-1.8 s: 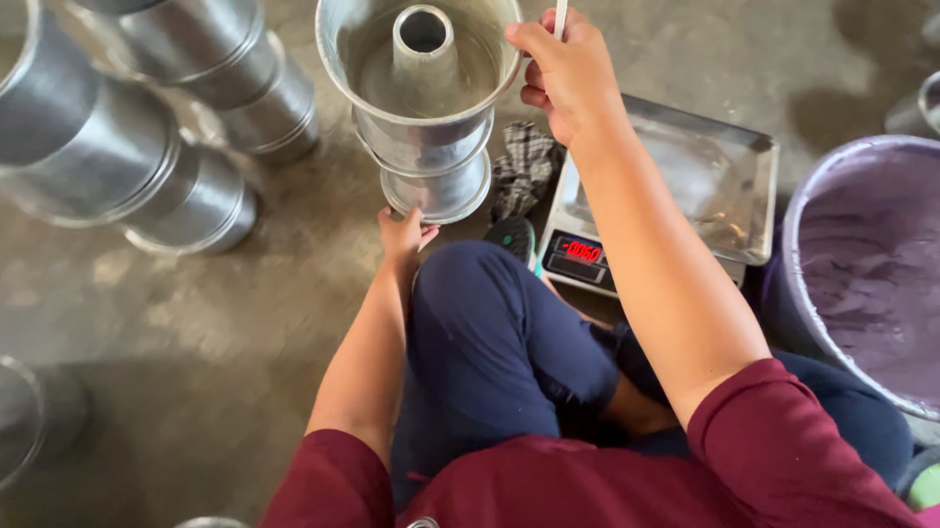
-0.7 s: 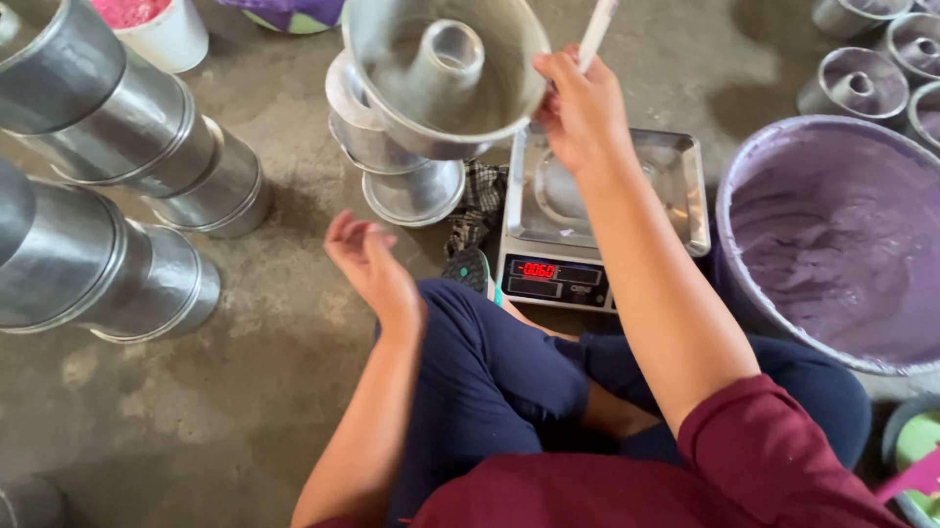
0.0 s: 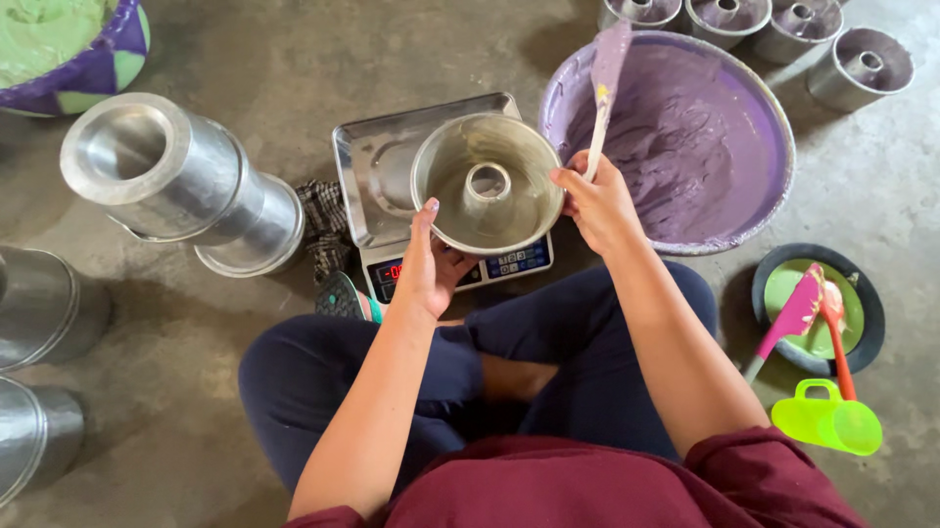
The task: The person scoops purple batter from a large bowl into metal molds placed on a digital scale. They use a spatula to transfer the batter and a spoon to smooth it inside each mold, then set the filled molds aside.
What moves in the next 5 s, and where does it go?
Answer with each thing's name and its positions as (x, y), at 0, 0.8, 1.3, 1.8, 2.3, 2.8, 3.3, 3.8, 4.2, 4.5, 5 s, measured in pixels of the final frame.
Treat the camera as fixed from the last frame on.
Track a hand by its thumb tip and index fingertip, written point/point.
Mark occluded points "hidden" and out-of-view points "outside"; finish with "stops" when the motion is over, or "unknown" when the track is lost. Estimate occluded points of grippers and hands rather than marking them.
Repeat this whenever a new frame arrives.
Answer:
metal tube cake mold: (486, 185) (519, 138) (520, 119) (523, 131) (525, 148) (521, 148) (519, 146) (568, 151) (635, 156) (631, 158) (586, 144)
batter-coated spatula with white handle: (604, 97) (687, 175) (608, 181) (643, 198) (697, 191) (639, 172) (641, 213) (673, 100) (691, 72) (674, 97) (672, 221)
left hand: (430, 205)/(448, 204) (452, 173)/(470, 177) (453, 163)/(470, 167) (461, 166)/(474, 172) (466, 176)/(480, 186) (462, 175)/(478, 183) (457, 178)/(474, 187) (525, 167)/(519, 181) (592, 152)/(585, 172) (584, 159)/(572, 172) (537, 169)/(540, 174)
right hand: (554, 171)/(570, 169) (714, 191)/(719, 187) (650, 161)/(634, 169) (674, 182)/(665, 190) (710, 199)/(705, 201) (655, 193)/(649, 180) (666, 216)/(662, 216) (677, 128)/(677, 114) (740, 69)/(730, 72) (729, 83)/(714, 94) (695, 216)/(693, 212)

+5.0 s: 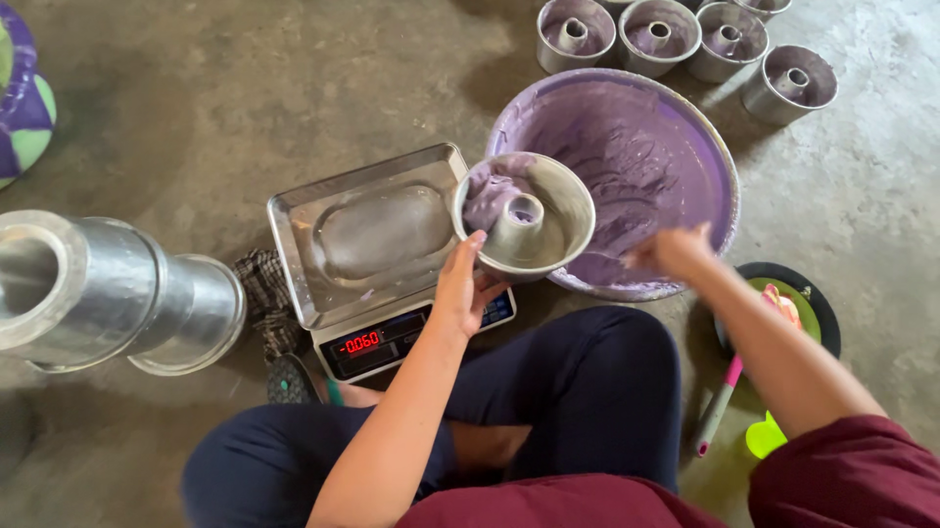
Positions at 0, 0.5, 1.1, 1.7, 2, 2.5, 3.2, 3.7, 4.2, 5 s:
metal tube cake mold: (523, 216) (482, 203) (544, 213) (427, 227) (405, 229) (384, 235) stops
batter-coated spatula with white handle: (624, 261) (578, 262) (611, 143) (479, 167) (440, 157) (606, 124) (614, 277) (568, 237) (471, 189) (646, 236)
left hand: (476, 238)/(483, 236) (434, 233)/(442, 233) (525, 239)/(506, 239) (418, 253)/(406, 252) (412, 276)/(401, 270) (318, 303)/(307, 292) (547, 267)/(544, 256) (513, 277)/(507, 265) (410, 289)/(403, 282) (320, 275)/(320, 265)
right hand: (646, 256)/(643, 251) (578, 259)/(576, 266) (640, 149)/(644, 143) (502, 181)/(498, 182) (459, 183)/(446, 186) (620, 152)/(603, 153) (635, 264)/(639, 262) (595, 235)/(578, 232) (494, 232)/(487, 218) (637, 219)/(649, 219)

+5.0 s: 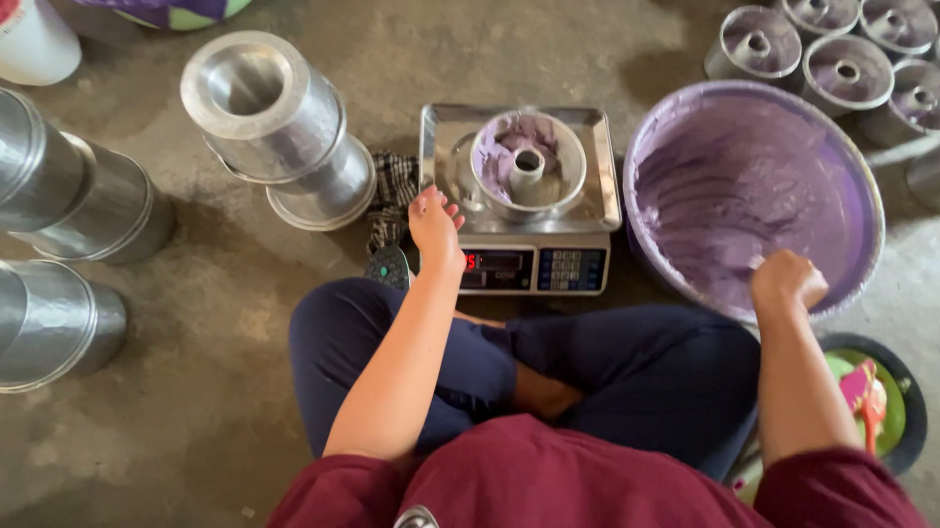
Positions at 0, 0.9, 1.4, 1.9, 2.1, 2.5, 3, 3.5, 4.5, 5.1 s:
metal tube cake mold: (527, 166) (537, 168) (535, 164) (531, 182) (514, 164) (513, 169) (508, 159) (502, 152) outside outside
metal tube cake mold: (260, 103) (260, 103) (260, 103) (260, 103) (260, 103) (260, 103) (260, 103) (260, 103) (260, 103) (279, 72)
batter-coated spatula with white handle: (749, 265) (514, 155) (550, 121) (510, 146) (534, 127) (538, 137) (538, 142) (547, 152) (643, 42) (382, 26)
left hand: (435, 197)/(436, 189) (494, 194)/(487, 178) (497, 202)/(494, 195) (488, 194)/(484, 189) (494, 220)/(471, 204) (472, 205)/(470, 210) (471, 198)/(469, 202) (452, 182)/(449, 177) (590, 129)/(594, 113) (355, 125)/(303, 51)
right hand: (747, 246)/(758, 250) (525, 163)/(524, 146) (556, 106)/(572, 89) (520, 136)/(536, 120) (548, 117)/(562, 108) (558, 125)/(557, 131) (561, 138)/(560, 139) (576, 158)/(575, 147) (652, 95)/(636, 89) (391, 77)/(397, 77)

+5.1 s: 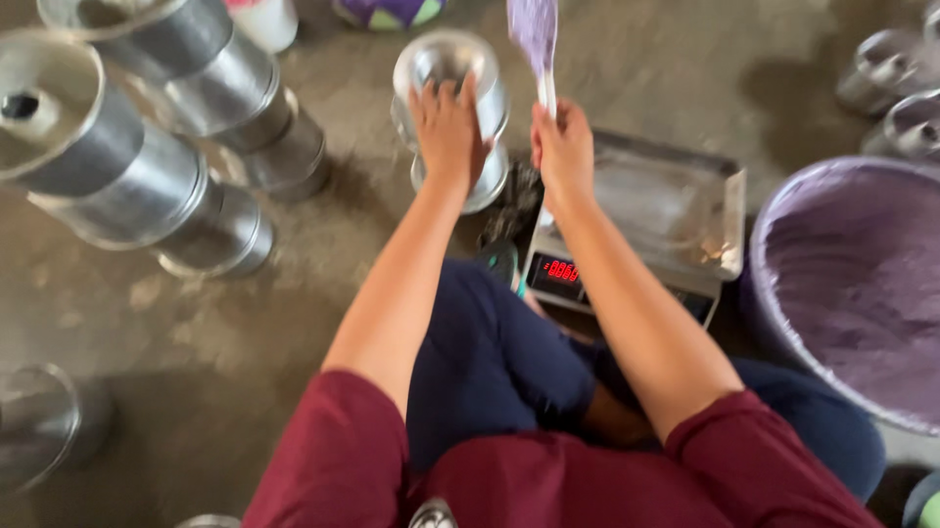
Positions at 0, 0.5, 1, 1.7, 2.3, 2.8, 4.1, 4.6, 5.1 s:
metal tube cake mold: (448, 85) (548, 130) (628, 200) (751, 239) (774, 242) (754, 214) (817, 255) (726, 199) (723, 200)
batter-coated spatula with white handle: (540, 62) (612, 126) (805, 206) (877, 257) (851, 303) (838, 326) hidden (843, 353) (756, 291)
left hand: (490, 140)/(469, 71) (547, 124)/(528, 110) (572, 195)/(580, 202) (697, 240)/(676, 233) (711, 249)/(692, 236) (688, 226)/(677, 218) (729, 263)/(730, 265) (660, 217)/(652, 215) (676, 216)/(642, 199)
right hand: (537, 105)/(539, 106) (601, 123)/(597, 130) (795, 226)/(785, 221) (868, 270)/(871, 261) (897, 370)/(903, 375) (861, 336)/(875, 347) (775, 325)/(764, 318) (868, 364)/(852, 360) (770, 320)/(758, 312)

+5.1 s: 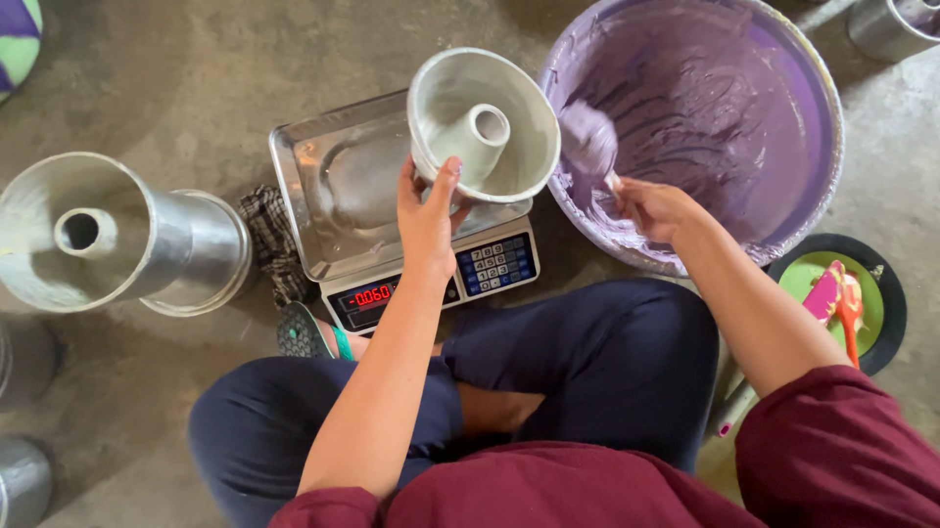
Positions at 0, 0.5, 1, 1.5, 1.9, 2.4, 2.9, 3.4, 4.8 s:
metal tube cake mold: (483, 128) (626, 167) (647, 176) (586, 154) (516, 131) (493, 129) (580, 144) (589, 154) (397, 174)
batter-coated spatula with white handle: (601, 161) (684, 86) (687, 106) (721, 149) (719, 177) (597, 205) (675, 45) (647, 76) (432, 114)
left hand: (453, 165)/(423, 151) (576, 161)/(563, 170) (594, 174)/(572, 163) (525, 174)/(534, 173) (450, 163)/(463, 164) (449, 171)/(451, 166) (547, 171)/(527, 174) (561, 181)/(547, 183) (316, 204)/(317, 192)
right hand: (624, 185)/(612, 180) (763, 85)/(752, 78) (781, 101)/(753, 107) (745, 150)/(740, 146) (752, 182)/(739, 184) (605, 208)/(599, 218) (732, 74)/(720, 68) (721, 93)/(701, 79) (456, 149)/(441, 148)

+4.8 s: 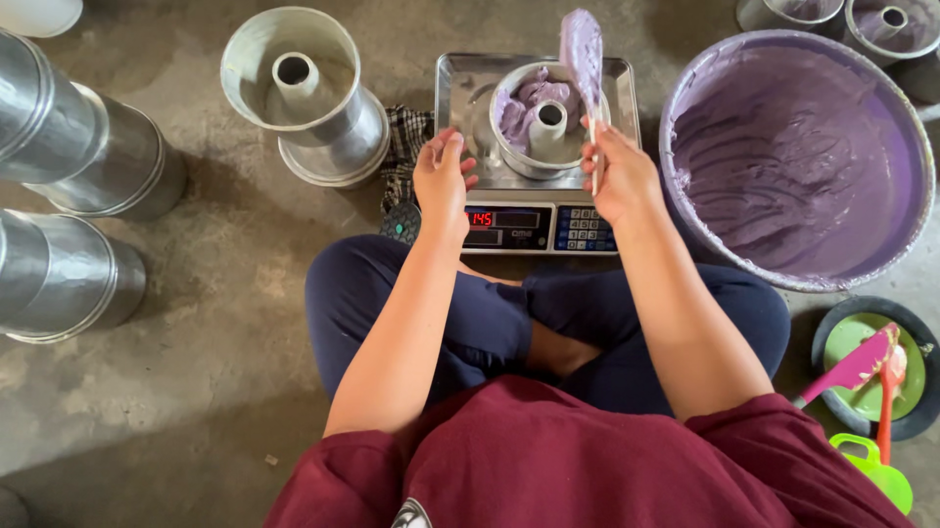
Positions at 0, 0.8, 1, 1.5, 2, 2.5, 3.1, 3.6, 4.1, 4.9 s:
batter-coated spatula with white handle: (589, 91) (833, 105) (753, 260) (746, 270) (710, 163) (586, 123) (773, 251) (743, 226) (528, 135) (546, 97)
left hand: (456, 140)/(455, 132) (620, 185)/(621, 177) (676, 216)/(674, 211) (669, 223)/(668, 220) (587, 213)/(587, 208) (470, 183)/(473, 178) (658, 241)/(660, 241) (621, 233)/(623, 228) (506, 165)/(498, 155) (510, 156)/(504, 142)
right hand: (599, 128)/(584, 124) (843, 144)/(841, 120) (789, 236)/(788, 238) (786, 265)/(773, 268) (732, 192)/(723, 182) (609, 153)/(603, 145) (805, 258)/(803, 262) (767, 221)/(765, 225) (549, 120)/(551, 130) (564, 95)/(553, 77)

